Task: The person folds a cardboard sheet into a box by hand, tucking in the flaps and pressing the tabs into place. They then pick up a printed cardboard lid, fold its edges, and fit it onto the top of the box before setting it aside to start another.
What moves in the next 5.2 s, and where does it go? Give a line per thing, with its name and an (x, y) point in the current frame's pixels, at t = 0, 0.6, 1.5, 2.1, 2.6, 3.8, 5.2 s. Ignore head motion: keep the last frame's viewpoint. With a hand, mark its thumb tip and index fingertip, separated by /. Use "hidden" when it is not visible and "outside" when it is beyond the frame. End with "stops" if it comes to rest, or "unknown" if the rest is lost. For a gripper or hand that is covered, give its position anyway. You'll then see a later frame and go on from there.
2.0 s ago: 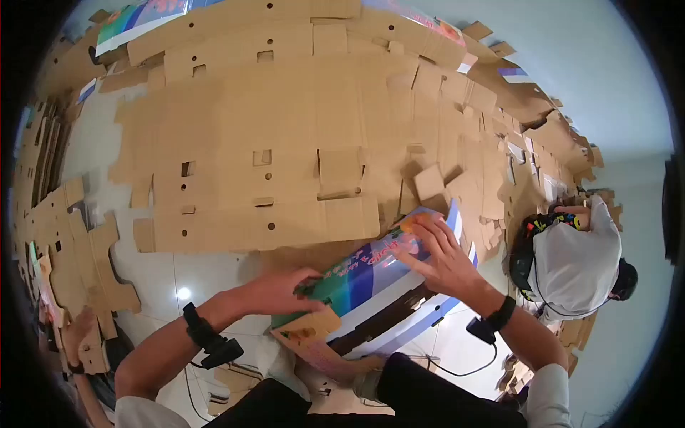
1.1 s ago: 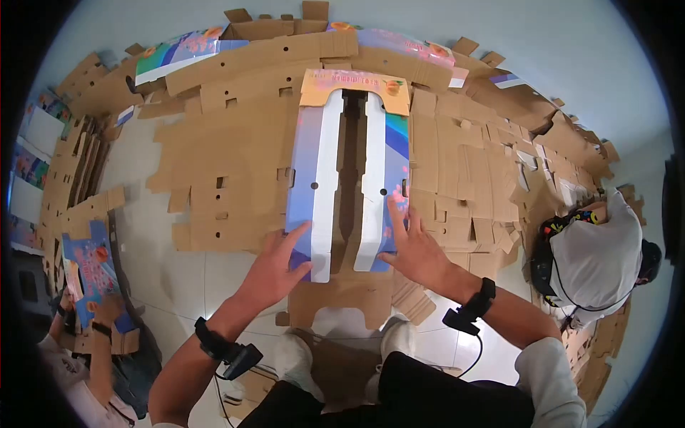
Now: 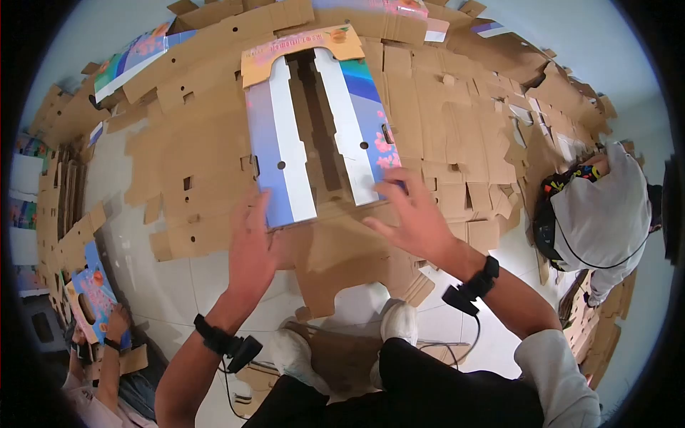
printed cardboard fruit box: (319, 144) (323, 153) (317, 171) (315, 187) (299, 165) (326, 211) (359, 275)
left hand: (269, 229)/(270, 197) (288, 266)/(286, 257) (265, 287)/(262, 253) (261, 298)/(267, 284) (259, 262)/(250, 255) (249, 267)/(225, 225) (321, 258)/(313, 229)
right hand: (376, 217)/(376, 182) (413, 217)/(412, 206) (419, 245)/(393, 222) (420, 286)/(401, 268) (390, 229)/(373, 184) (410, 147)/(421, 122) (383, 268)/(351, 222)

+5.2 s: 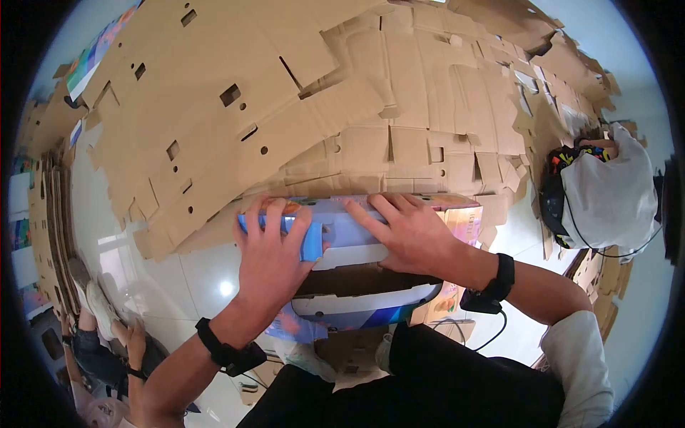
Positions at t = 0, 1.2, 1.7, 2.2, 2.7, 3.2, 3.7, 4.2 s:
printed cardboard fruit box: (362, 262) (355, 264) (357, 272) stops
left hand: (318, 245)/(306, 214) (314, 253)/(299, 214) (329, 256)/(316, 200) (342, 260)/(347, 205) (337, 241)/(331, 198) (312, 231)/(297, 202) (306, 229)/(307, 216) (293, 240)/(288, 213)
right hand: (388, 252)/(350, 203) (376, 260)/(332, 220) (379, 261)/(344, 204) (377, 261)/(350, 214) (375, 267)/(348, 209) (375, 266)/(343, 208) stops

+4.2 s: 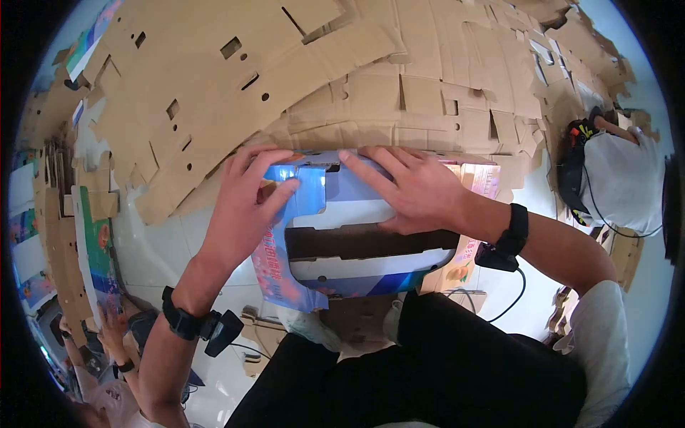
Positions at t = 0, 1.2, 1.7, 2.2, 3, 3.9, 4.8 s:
printed cardboard fruit box: (369, 227) (352, 170) (353, 155) (355, 157) (343, 165) (351, 218) (344, 206)
left hand: (294, 187)/(289, 157) (310, 227)/(325, 191) (320, 251)/(321, 241) (288, 255)/(311, 209) (241, 258)/(239, 220) (307, 250)/(298, 177) (304, 211)/(309, 130)
right hand: (388, 220)/(349, 153) (369, 143)/(314, 95) (370, 119)/(322, 79) (366, 122)/(322, 79) (359, 141)/(336, 72) (436, 208)/(442, 138) (412, 148)/(405, 106)

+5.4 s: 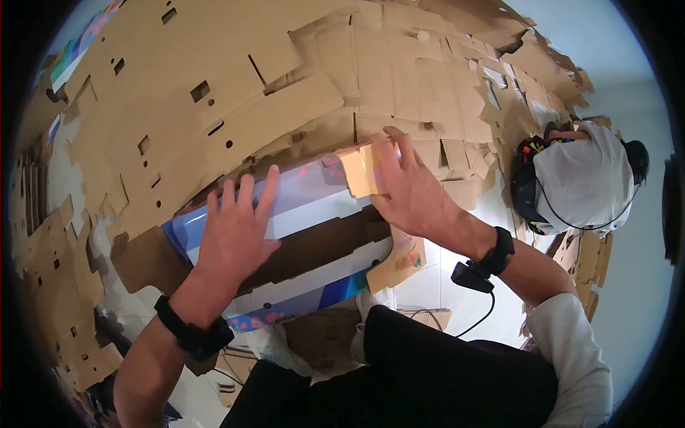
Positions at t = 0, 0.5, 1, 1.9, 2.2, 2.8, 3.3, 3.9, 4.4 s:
printed cardboard fruit box: (298, 241) (311, 237) (320, 237) (322, 242) (320, 243) (316, 244) (322, 246) stops
left hand: (268, 243)/(270, 168) (260, 238)/(264, 163) (265, 244)/(267, 168) (247, 199)/(251, 158) (246, 191)/(246, 159) (250, 198)/(251, 162) (248, 193)/(251, 159) (250, 189)/(251, 158) (251, 198)/(252, 161)
right hand: (378, 192)/(377, 138) (428, 168)/(419, 153) (418, 172)/(426, 148) (365, 196)/(365, 146) (358, 190)/(360, 138) (366, 190)/(377, 150) (390, 197)/(381, 174) (388, 185)/(383, 142) (368, 176)/(366, 156)

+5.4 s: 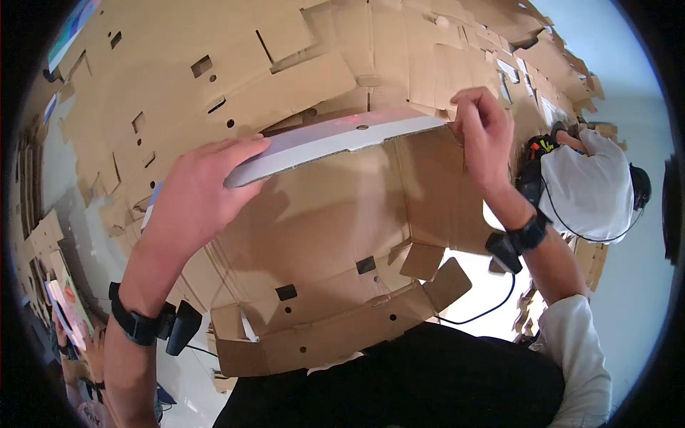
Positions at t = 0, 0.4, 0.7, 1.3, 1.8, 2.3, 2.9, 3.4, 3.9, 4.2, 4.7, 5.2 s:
printed cardboard fruit box: (326, 235) (333, 234) (336, 233) (336, 236) (327, 251) (345, 226) (347, 116) (319, 50) (297, 78) (287, 81) (285, 91) (276, 118)
left hand: (254, 184)/(260, 143) (254, 173)/(261, 131) (248, 180)/(260, 139) (242, 206)/(268, 159) (261, 279)/(293, 230) (220, 205)/(247, 154) (135, 87)/(130, 74) unknown
right hand: (461, 101)/(455, 105) (409, 124)/(404, 128) (405, 148)/(399, 138) (413, 153)/(409, 144) (410, 150)/(419, 144) (428, 134)/(428, 121) (463, 66)/(469, 34) (619, 55)/(618, 43) (447, 185)/(452, 152) (435, 200)/(439, 181) (383, 199)/(377, 203) (449, 222)/(426, 194)

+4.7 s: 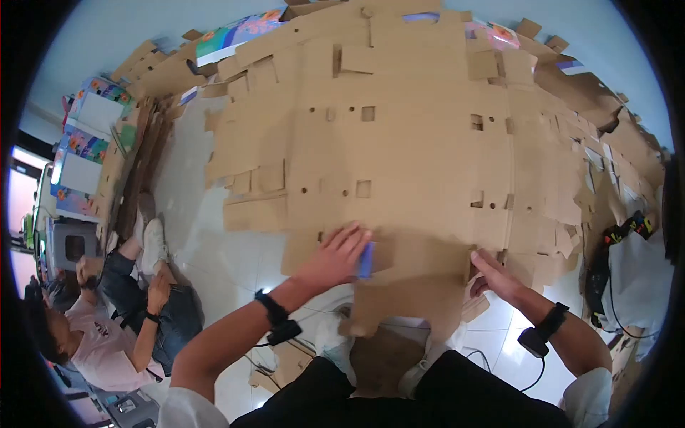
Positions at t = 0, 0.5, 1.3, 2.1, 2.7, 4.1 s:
printed cardboard fruit box: (417, 160) (407, 179) (386, 177) (377, 182) (378, 184) (397, 190)
left hand: (355, 277)/(366, 233) (323, 272)/(328, 250) (326, 268)/(336, 248) (320, 267)/(329, 243) (266, 241)/(274, 236) (362, 283)/(380, 260)
right hand: (471, 257)/(465, 263) (518, 294)/(505, 265) (466, 254)/(469, 254) (413, 249)/(410, 246) (432, 236)/(423, 198) (434, 235)/(423, 199)

